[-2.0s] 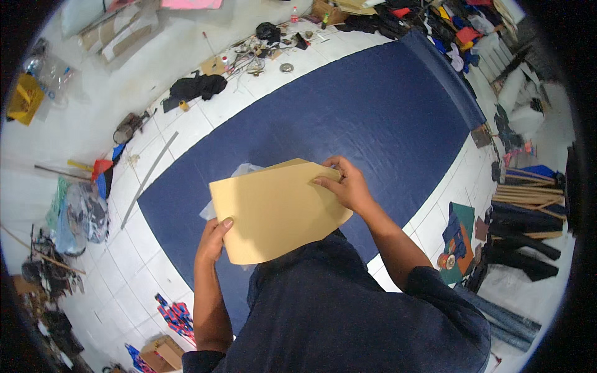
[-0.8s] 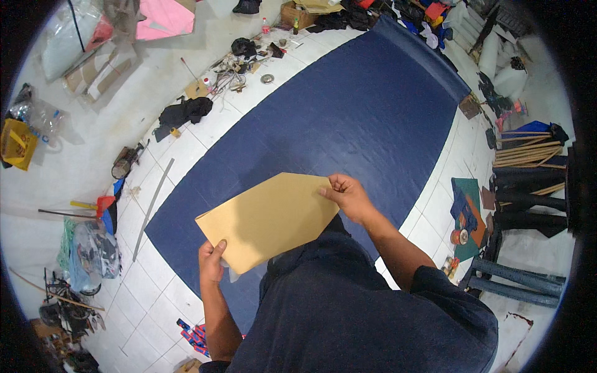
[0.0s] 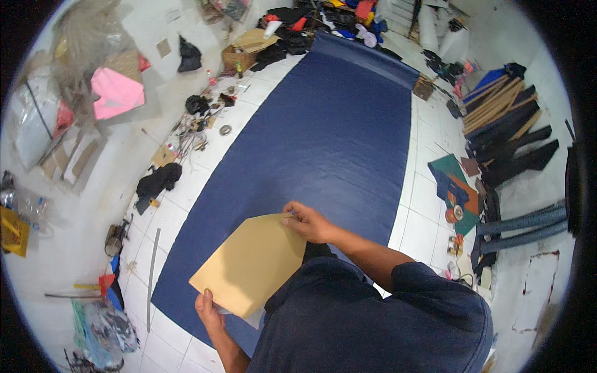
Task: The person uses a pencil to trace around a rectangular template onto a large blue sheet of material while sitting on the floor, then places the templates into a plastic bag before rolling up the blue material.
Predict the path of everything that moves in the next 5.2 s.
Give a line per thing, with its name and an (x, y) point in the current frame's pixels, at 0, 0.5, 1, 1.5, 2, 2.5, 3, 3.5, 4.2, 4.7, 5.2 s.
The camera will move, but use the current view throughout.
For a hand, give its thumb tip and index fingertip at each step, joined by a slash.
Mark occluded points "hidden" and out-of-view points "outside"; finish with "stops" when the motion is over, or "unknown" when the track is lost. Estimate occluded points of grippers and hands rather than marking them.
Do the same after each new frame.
tan cardboard template: (250, 264) (262, 263) (260, 264) (243, 245) (237, 174) (211, 118) (212, 76) (192, 70) (241, 67) (318, 93) (391, 123)
translucent plastic bag: (250, 321) (220, 251) (249, 321) (245, 305) (225, 230) (202, 152) (179, 107) (174, 100) (223, 70) (325, 91) (397, 127)
small white pencil: hidden hidden hidden hidden hidden hidden hidden (167, 100) (220, 73) hidden hidden
left hand: (206, 290)/(214, 292) (201, 281)/(210, 285) (225, 292)/(232, 300) (224, 285)/(227, 299) (215, 211)/(214, 219) (193, 148)/(190, 155) (169, 107)/(168, 109) (171, 94)/(170, 100) (223, 72)/(223, 74) (319, 69)/(319, 74) (390, 104)/(391, 108)
right hand: (284, 223)/(282, 218) (291, 225)/(291, 220) (296, 221)/(296, 218) (280, 205)/(280, 202) (271, 143)/(273, 144) (240, 97)/(243, 98) (230, 68)/(234, 66) (209, 60)/(210, 58) (256, 64)/(260, 62) (318, 97)/(327, 97) (408, 142)/(419, 158)

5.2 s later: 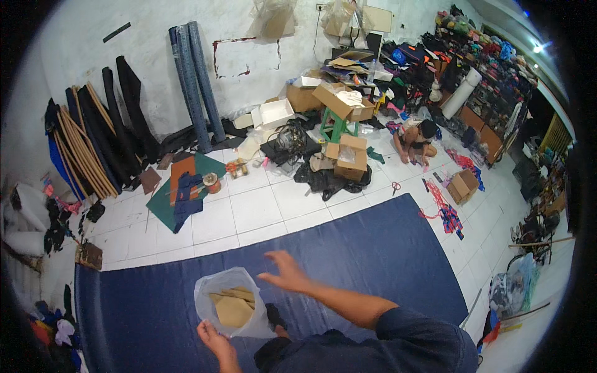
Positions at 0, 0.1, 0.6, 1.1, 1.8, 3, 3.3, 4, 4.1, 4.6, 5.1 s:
tan cardboard template: (232, 311) (233, 292) (263, 213) (258, 168) hidden hidden hidden hidden hidden hidden hidden
translucent plastic bag: (231, 301) (234, 285) (271, 215) (258, 168) (229, 133) (224, 103) (229, 95) (295, 56) (304, 53) (314, 70) (305, 67)
small white pencil: hidden hidden (240, 209) (228, 168) hidden (202, 102) (203, 105) hidden hidden hidden (231, 104)
left hand: (207, 322)/(208, 319) (212, 299)/(212, 297) (244, 206)/(245, 206) (232, 163)/(232, 165) (216, 135)/(209, 131) (207, 101)/(205, 103) (205, 104)/(202, 107) (231, 117)/(230, 120) (227, 114)/(226, 118) (227, 107)/(227, 109) (234, 102)/(232, 106)
right hand: (264, 280)/(269, 257) (284, 269)/(293, 246) (281, 255)/(298, 240) (277, 182)/(282, 180) (247, 133)/(247, 132) (240, 104)/(239, 105) (241, 94)/(241, 95) (300, 55)/(303, 53) (303, 52)/(307, 50) (313, 72)/(317, 71) (292, 80)/(295, 79)

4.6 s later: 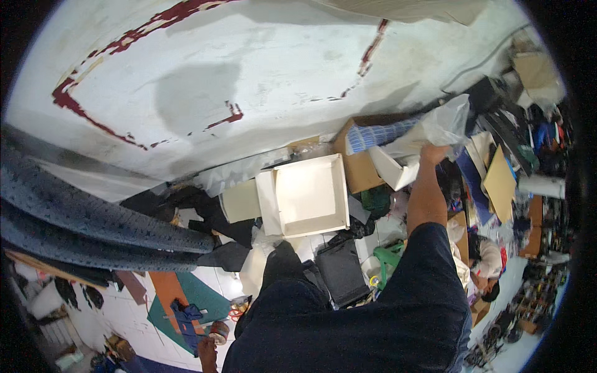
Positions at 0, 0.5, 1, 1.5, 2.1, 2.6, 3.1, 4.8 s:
translucent plastic bag: (434, 129) (422, 124) hidden hidden hidden hidden hidden hidden
small white pencil: hidden (216, 329) (271, 367) outside outside outside hidden outside
left hand: (212, 337)/(213, 341) (221, 328)/(218, 327) (271, 358)/(274, 358) outside (300, 372)/(300, 370) outside outside outside
right hand: (431, 140)/(440, 140) (371, 140)/(377, 136) (270, 201)/(272, 193) (204, 339)/(200, 332) (195, 346)/(193, 339) outside (173, 370)/(173, 368) (120, 355)/(119, 352)

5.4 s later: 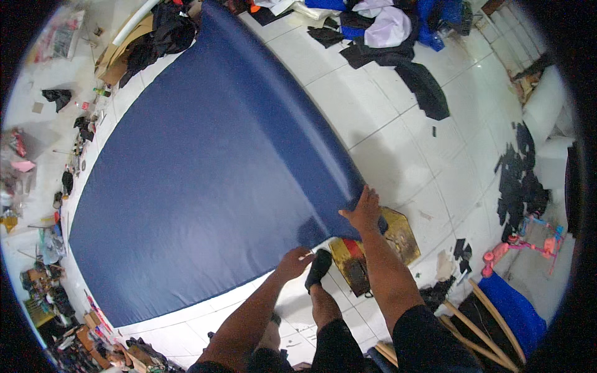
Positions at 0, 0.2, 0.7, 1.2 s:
large roll of blue material: (215, 182) (231, 175) (244, 183) (245, 176)
left hand: (324, 257)/(319, 256) (345, 210)/(330, 205) (371, 184)/(334, 184) (370, 184)/(336, 186)
right hand: (354, 215)/(378, 190) (349, 216)/(375, 187) (368, 211)/(374, 181) (352, 210)/(375, 186)

